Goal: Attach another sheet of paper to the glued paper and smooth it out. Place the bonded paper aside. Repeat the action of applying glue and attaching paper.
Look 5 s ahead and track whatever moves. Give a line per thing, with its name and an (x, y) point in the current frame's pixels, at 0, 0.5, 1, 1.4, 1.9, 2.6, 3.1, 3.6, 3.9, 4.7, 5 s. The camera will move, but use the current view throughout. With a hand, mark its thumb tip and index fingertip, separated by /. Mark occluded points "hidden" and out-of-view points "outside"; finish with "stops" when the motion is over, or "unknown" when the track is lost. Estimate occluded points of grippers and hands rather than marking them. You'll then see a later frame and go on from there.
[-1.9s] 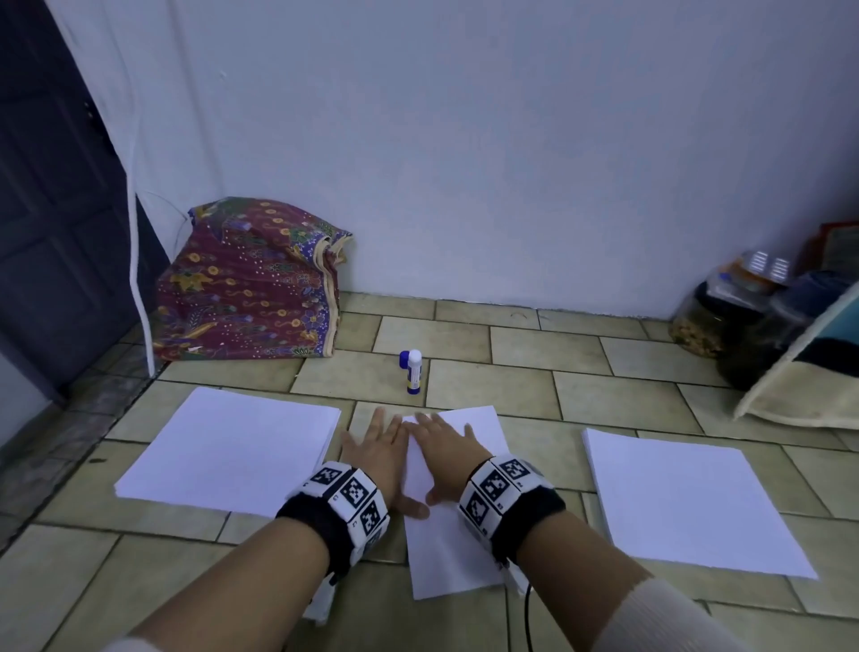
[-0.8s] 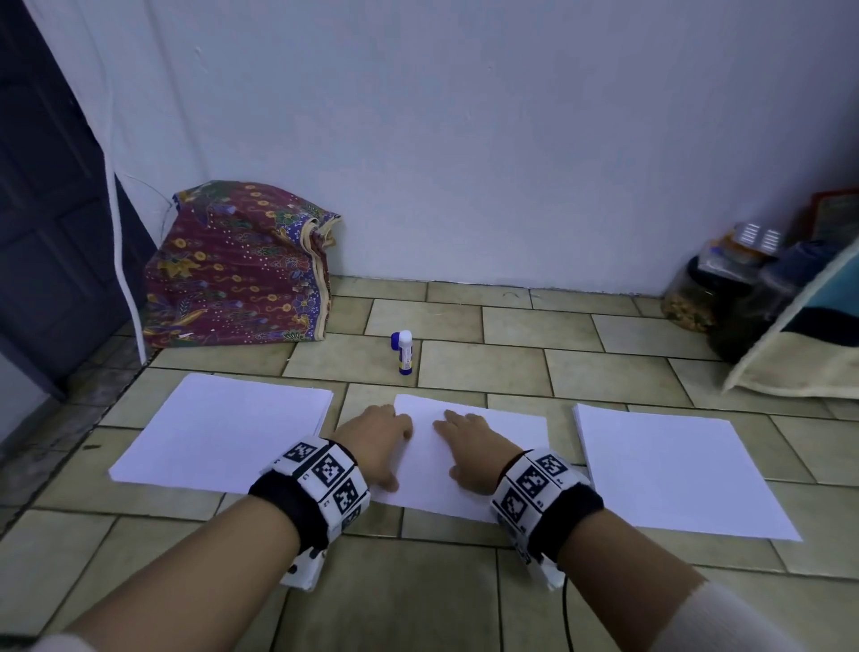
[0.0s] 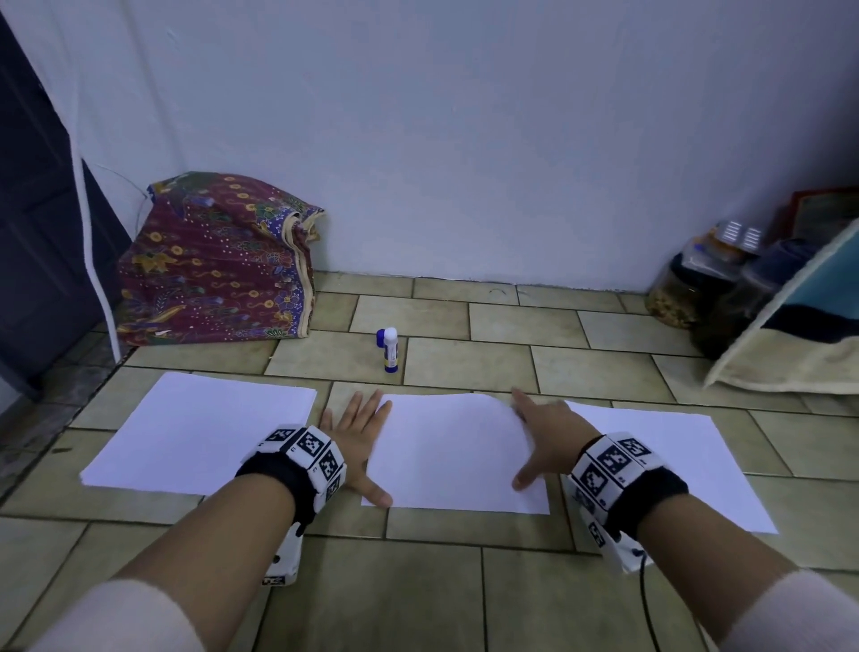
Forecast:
white paper sheet: (456, 452) (456, 450) (531, 346) (497, 327) (492, 338) stops
white paper sheet: (204, 433) (204, 433) (204, 433) (204, 433) (204, 433) (204, 433) (204, 433) (204, 433) (205, 433) (338, 453) (425, 462)
right hand: (509, 484)/(514, 387) (512, 472)/(506, 435) (597, 379)/(590, 335) (549, 342)/(540, 327) (537, 361)/(534, 339) (537, 321)/(552, 316) (554, 501)/(586, 398) (564, 529)/(578, 425) (564, 548)/(578, 426) stops

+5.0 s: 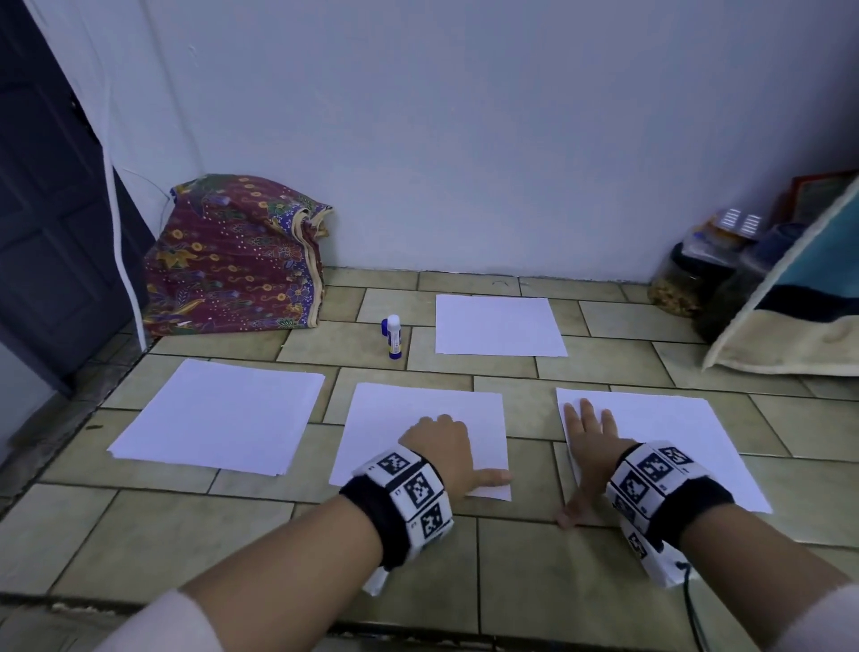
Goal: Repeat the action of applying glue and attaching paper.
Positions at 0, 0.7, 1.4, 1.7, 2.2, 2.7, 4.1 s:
white paper sheet: (424, 438) (432, 439) (432, 438) (434, 442) (433, 443) (436, 444) (431, 465)
blue and white glue stick: (395, 337) (395, 337) (449, 340) (493, 371) (483, 355) (480, 359) (522, 377)
left hand: (507, 474)/(453, 442) (414, 489)/(445, 415) (414, 487)/(448, 415) (430, 469)/(449, 407) (462, 444)/(450, 385) (464, 442)/(455, 384) (464, 440)/(496, 417)
right hand: (562, 517)/(572, 403) (403, 350)/(418, 329) (434, 332)/(450, 346) (486, 376)/(499, 365) (476, 365)/(478, 353) (475, 368)/(475, 358) (513, 378)/(523, 372)

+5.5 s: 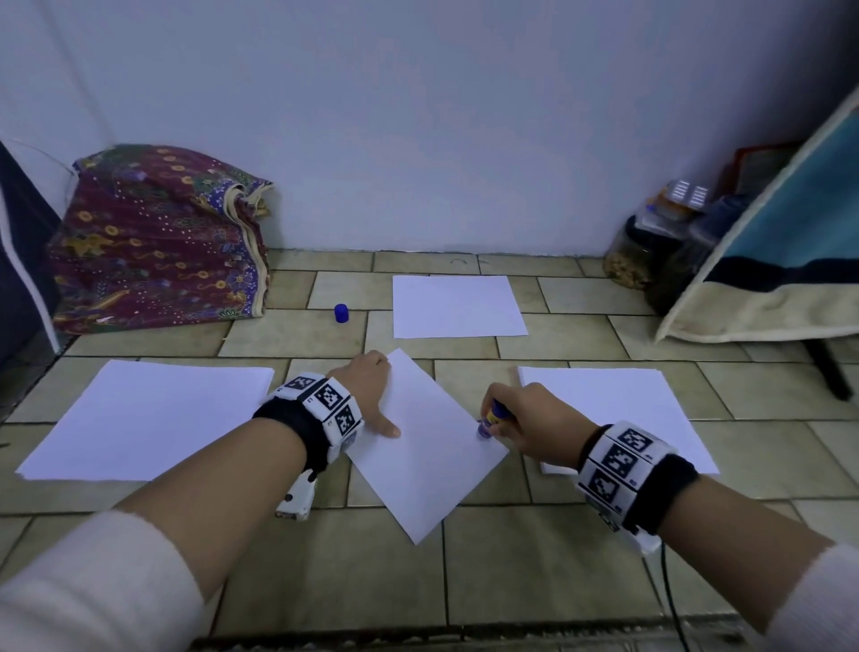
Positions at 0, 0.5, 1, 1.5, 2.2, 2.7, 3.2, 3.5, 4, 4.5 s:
white paper sheet: (411, 442) (408, 439) (382, 444) (381, 441) (388, 456) (396, 457) (389, 435) (392, 438) (403, 446) (389, 458)
blue and white glue stick: (494, 418) (514, 380) (448, 351) (447, 363) (507, 383) (470, 369) (415, 343) (428, 371) (480, 445) (534, 348)
left hand: (399, 430)/(385, 359) (398, 431)/(452, 411) (409, 435)/(409, 377) (409, 437)/(406, 378) (412, 441)/(418, 363) (404, 446)/(393, 378) (404, 432)/(385, 357) (405, 431)/(386, 356) (402, 431)/(385, 358) (344, 407)/(368, 375)
right hand: (490, 420)/(488, 412) (506, 376)/(514, 378) (441, 354)/(445, 349) (445, 369)/(442, 360) (498, 387)/(499, 380) (463, 368)/(469, 365) (412, 346)/(410, 339) (424, 377)/(421, 367) (477, 445)/(468, 435) (533, 358)/(550, 348)

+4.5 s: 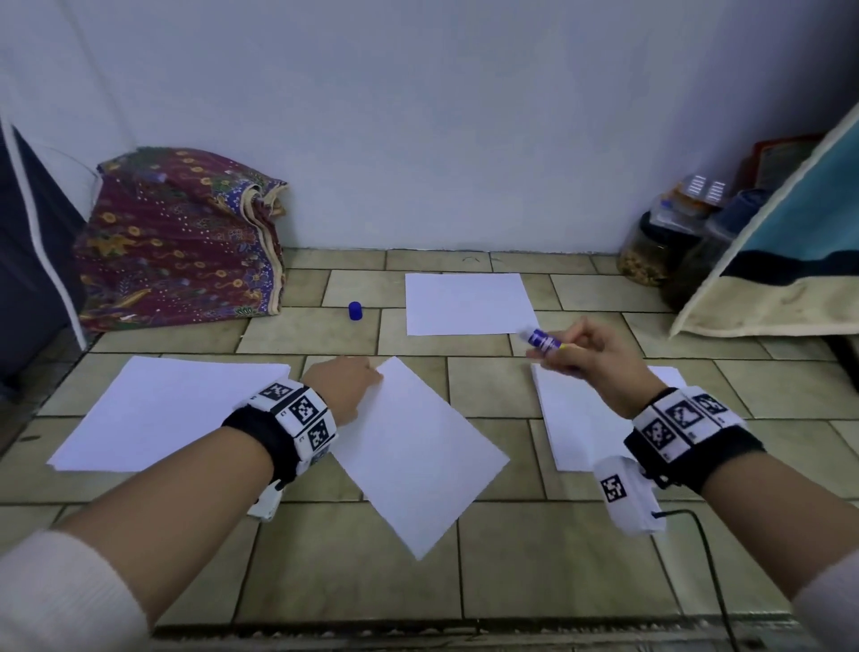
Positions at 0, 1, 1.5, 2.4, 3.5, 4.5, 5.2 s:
white paper sheet: (407, 450) (395, 410) stops
white paper sheet: (615, 417) (615, 417) (615, 417) (617, 416) (443, 405) stops
blue and white glue stick: (548, 344) (366, 325) stops
left hand: (358, 403)/(382, 372) (373, 445)/(359, 373) (367, 445)/(358, 372) (364, 452)/(359, 373) (373, 454)/(368, 374) stops
right hand: (546, 355)/(564, 345) (370, 332)/(368, 316) (404, 321)/(411, 303) (568, 439)/(587, 374) (409, 391)/(427, 373) (403, 404)/(418, 386) (403, 407)/(417, 390)

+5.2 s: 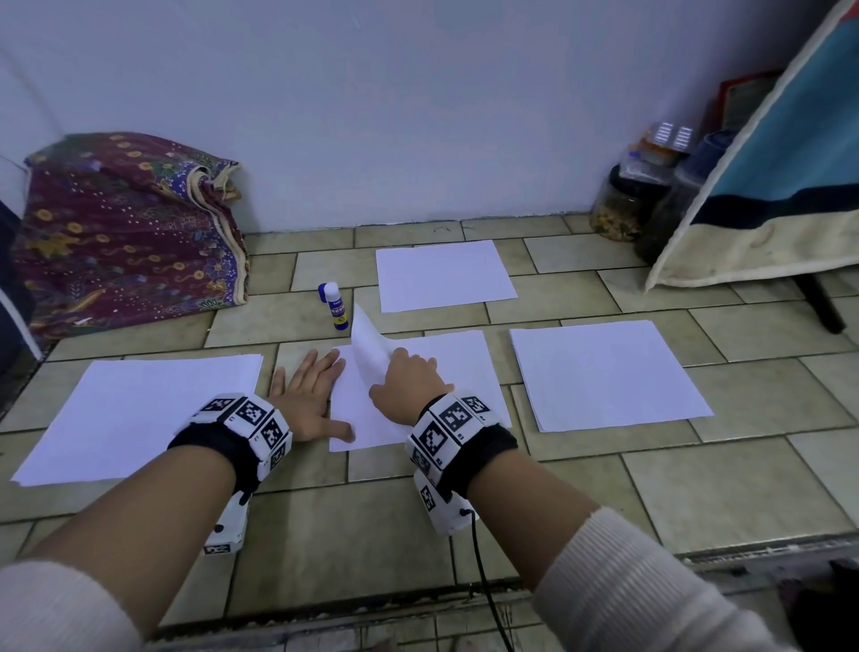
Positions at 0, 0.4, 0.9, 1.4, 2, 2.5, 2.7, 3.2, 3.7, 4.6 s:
white paper sheet: (423, 382) (424, 382) (417, 385) (415, 387) (414, 388) (413, 388) (414, 389) (413, 386) (409, 385) (398, 414)
left hand: (360, 438)/(343, 356) (358, 438)/(344, 358) (357, 439)/(329, 353) (352, 467)/(328, 352) (331, 414)/(326, 353) (327, 411)/(327, 353) (331, 407)/(330, 353) (364, 437)/(335, 349) (362, 439)/(331, 350) (401, 400)/(389, 359)
right hand: (382, 386)/(395, 367) (373, 387)/(398, 351) (366, 401)/(378, 379) (356, 404)/(383, 380) (360, 418)/(387, 375) (370, 433)/(387, 373) (371, 398)/(389, 386) (391, 404)/(389, 373) (377, 405)/(368, 341) (439, 398)/(438, 360)

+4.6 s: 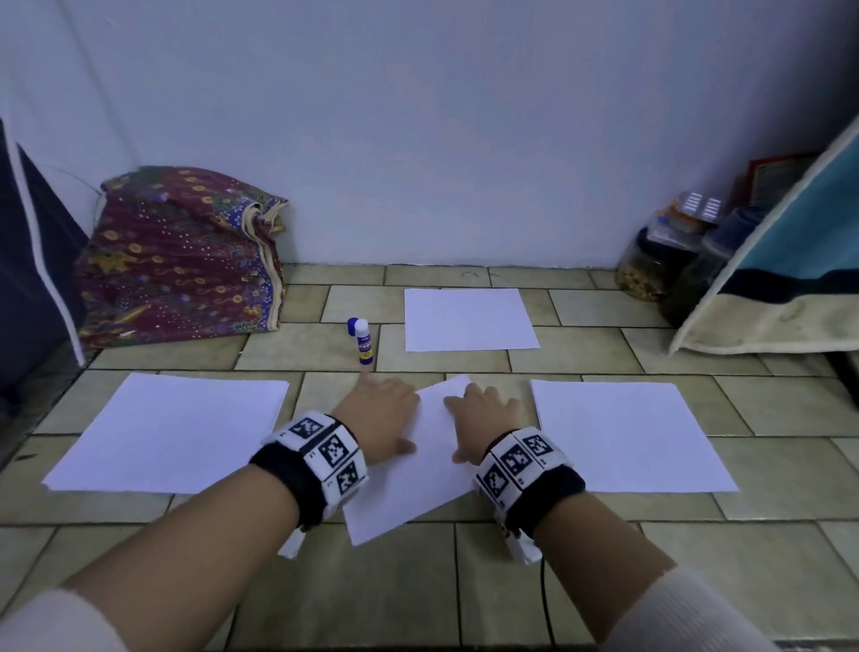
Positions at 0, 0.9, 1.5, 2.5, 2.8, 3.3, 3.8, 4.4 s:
white paper sheet: (416, 457) (407, 477) (419, 471) (412, 432) (407, 433) (413, 434) (418, 485) (418, 477)
left hand: (419, 442)/(410, 398) (384, 469)/(360, 387) (385, 464)/(354, 389) (373, 482)/(352, 386) (371, 479)/(348, 386) (367, 469)/(346, 391) (397, 461)/(393, 422) (385, 467)/(352, 388)
right hand: (456, 443)/(457, 404) (382, 449)/(368, 393) (443, 450)/(456, 398) (362, 449)/(347, 384) (403, 420)/(404, 381) (462, 442)/(481, 390) (395, 460)/(406, 404) (368, 467)/(365, 399)

